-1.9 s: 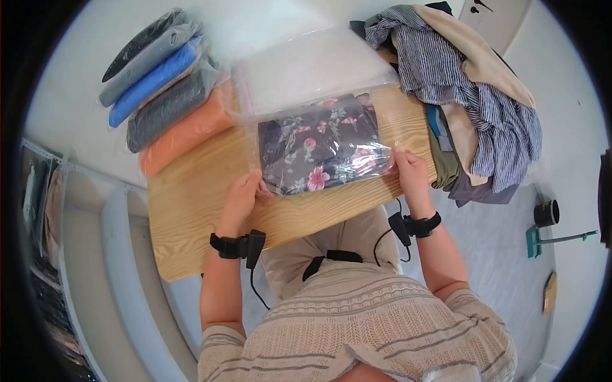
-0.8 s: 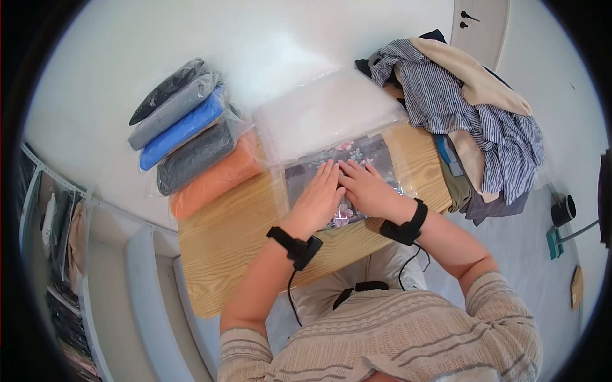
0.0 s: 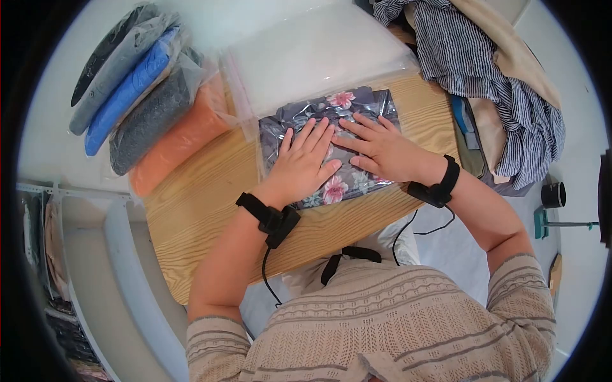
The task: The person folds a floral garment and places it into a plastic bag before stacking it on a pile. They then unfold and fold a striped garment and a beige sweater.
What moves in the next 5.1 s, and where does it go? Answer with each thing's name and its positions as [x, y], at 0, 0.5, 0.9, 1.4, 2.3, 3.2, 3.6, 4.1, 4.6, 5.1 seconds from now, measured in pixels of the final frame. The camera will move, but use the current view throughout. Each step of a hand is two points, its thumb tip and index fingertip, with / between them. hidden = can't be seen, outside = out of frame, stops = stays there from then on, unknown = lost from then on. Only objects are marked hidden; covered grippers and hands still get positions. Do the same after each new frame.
floral garment in clear plastic bag: [332, 147] [330, 147] [333, 146] [334, 146] [339, 153] [292, 182] [290, 174] [299, 199] [298, 189] [293, 190]
left hand: [335, 164]/[328, 128] [329, 167]/[320, 121] [326, 165]/[318, 122] [325, 164]/[317, 122] [280, 208]/[284, 188] [249, 239]/[237, 216] [237, 221]/[238, 223] [250, 254]/[250, 248] [262, 251]/[260, 245] [264, 253]/[264, 248]
right hand: [354, 162]/[336, 139] [362, 165]/[341, 132] [359, 161]/[340, 131] [358, 162]/[338, 131] [402, 141]/[383, 121] [373, 180]/[367, 163] [372, 168]/[363, 170] [384, 202]/[370, 190] [391, 186]/[379, 170] [355, 190]/[339, 180]

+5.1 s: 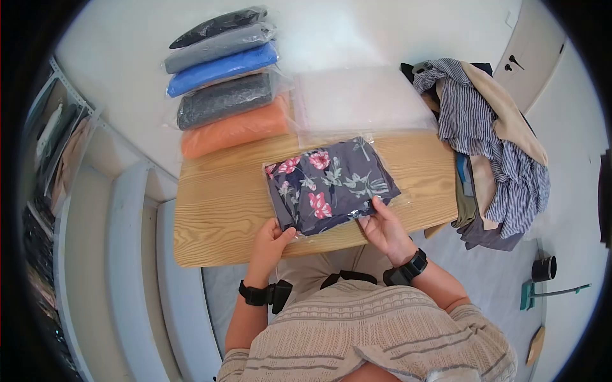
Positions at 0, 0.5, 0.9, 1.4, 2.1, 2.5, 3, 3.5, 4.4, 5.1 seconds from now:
floral garment in clear plastic bag: [330, 186] [337, 173] outside [209, 17] stops
beige sweater: [508, 113] [508, 113] [508, 113] [508, 113] [508, 113] [508, 113] [516, 113] [512, 104] [499, 141] [499, 117]
left hand: [292, 228]/[292, 225] [250, 229]/[263, 234] [260, 238]/[263, 240] [262, 242]/[257, 236] [262, 242]/[265, 240] [259, 239]/[263, 237] [258, 238]/[260, 238] [259, 239]/[262, 237] [257, 238]/[260, 236] [254, 239]/[255, 233]
right hand: [377, 195]/[366, 188] [377, 162]/[367, 160] outside [231, 3]/[225, 11] [257, 12]/[247, 24] [466, 65]/[456, 65] [513, 101]/[512, 97] [553, 58]/[549, 46] [477, 134]/[474, 125] [488, 95]/[487, 87]

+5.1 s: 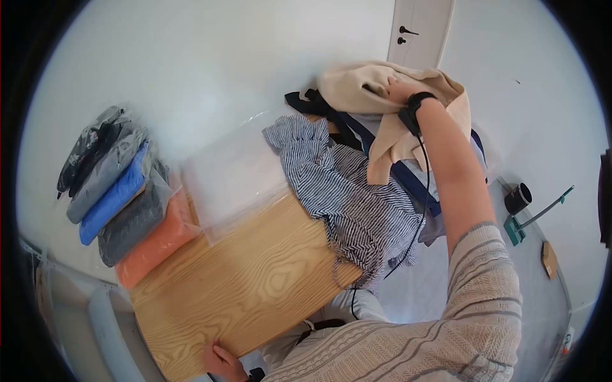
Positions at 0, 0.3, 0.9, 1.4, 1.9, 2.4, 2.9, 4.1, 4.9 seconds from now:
navy and white striped garment: [344, 199] [344, 199] [381, 224] [389, 321] [364, 340] [356, 342] [357, 338] [484, 328] [504, 308]
left hand: [214, 348]/[213, 341] [214, 347]/[214, 340] [215, 346]/[215, 341] [267, 342]/[260, 328] [283, 270]/[281, 261] [234, 252]/[246, 245] [279, 261]/[282, 253] [438, 237]/[417, 223] [437, 208]/[455, 196]
right hand: [385, 87]/[382, 79] [362, 127]/[362, 111] [426, 220]/[429, 213] [405, 249]/[404, 237] [367, 295]/[369, 274] [378, 300]/[383, 278] [372, 298]/[365, 282] [500, 274]/[506, 266] [535, 271]/[533, 263]

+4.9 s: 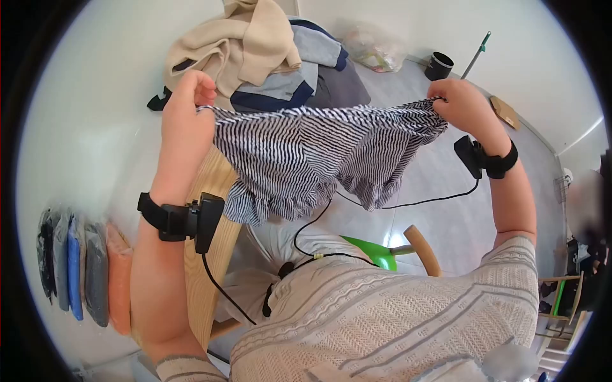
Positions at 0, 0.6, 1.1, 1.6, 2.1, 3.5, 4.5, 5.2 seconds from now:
navy and white striped garment: [316, 155] [325, 159] [331, 149] [347, 148] [367, 142] [350, 139] [352, 141] [345, 140]
left hand: [202, 112]/[209, 89] [211, 107]/[224, 103] [218, 111]/[257, 70] [213, 123]/[222, 123] [252, 136]/[243, 133] [220, 111]/[240, 100] [249, 106]/[242, 102] [233, 84]/[226, 84]
right hand: [441, 102]/[433, 95] [432, 132]/[412, 132] [427, 142]/[412, 142] [449, 117]/[451, 106] [465, 81]/[463, 75] [463, 96]/[468, 90] [473, 81]/[465, 76] [490, 68]/[481, 66]

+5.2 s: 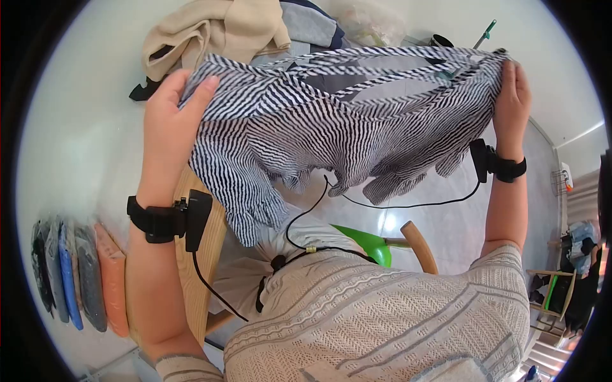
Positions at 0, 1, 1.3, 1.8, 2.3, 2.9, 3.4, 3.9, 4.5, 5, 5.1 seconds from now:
navy and white striped garment: [339, 138] [301, 152] [294, 164] [299, 166] [321, 124] [322, 171] [362, 210] [373, 216] [344, 167] [258, 157] [235, 173]
left hand: [203, 76]/[196, 76] [275, 68]/[272, 87] [269, 70]/[286, 92] [280, 83]/[281, 90] [305, 155]/[292, 130] [279, 160]/[270, 156] [316, 216]/[309, 211] [330, 225]/[335, 213] [277, 181]/[275, 171] [189, 213]/[173, 181] [179, 235]/[169, 220]
right hand: [509, 64]/[498, 59] [318, 72]/[292, 82] [305, 95]/[272, 91] [284, 108]/[283, 100] [312, 52]/[312, 62] [417, 96]/[395, 94] [447, 230]/[406, 234] [433, 231]/[424, 244] [475, 78]/[446, 79] [375, 4]/[358, 11] [327, 19]/[313, 26]

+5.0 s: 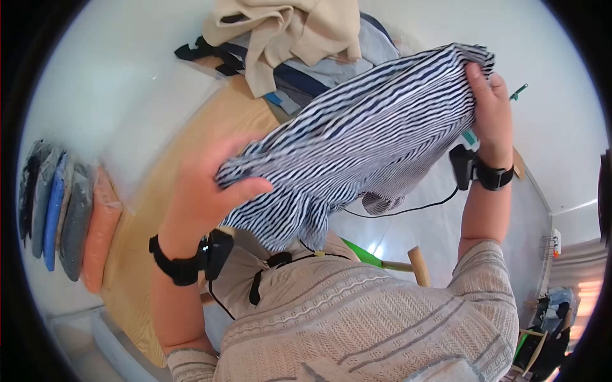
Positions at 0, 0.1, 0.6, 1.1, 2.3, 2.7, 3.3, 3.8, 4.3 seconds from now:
navy and white striped garment: [354, 148] [329, 154] [257, 188] [260, 249] [236, 267] [183, 256] [114, 286] [120, 281] [110, 295]
left hand: [260, 178]/[252, 140] [229, 199]/[221, 180] [181, 218]/[183, 175] [270, 247]/[245, 199] [142, 317]/[111, 301] [92, 295]/[84, 268] unknown
right hand: [467, 66]/[450, 64] [439, 65]/[421, 62] [280, 108]/[271, 114] [231, 237]/[213, 212] [313, 252]/[273, 214] [276, 181]/[265, 181] [291, 220]/[270, 207] [302, 122]/[288, 110] [329, 40]/[304, 23]

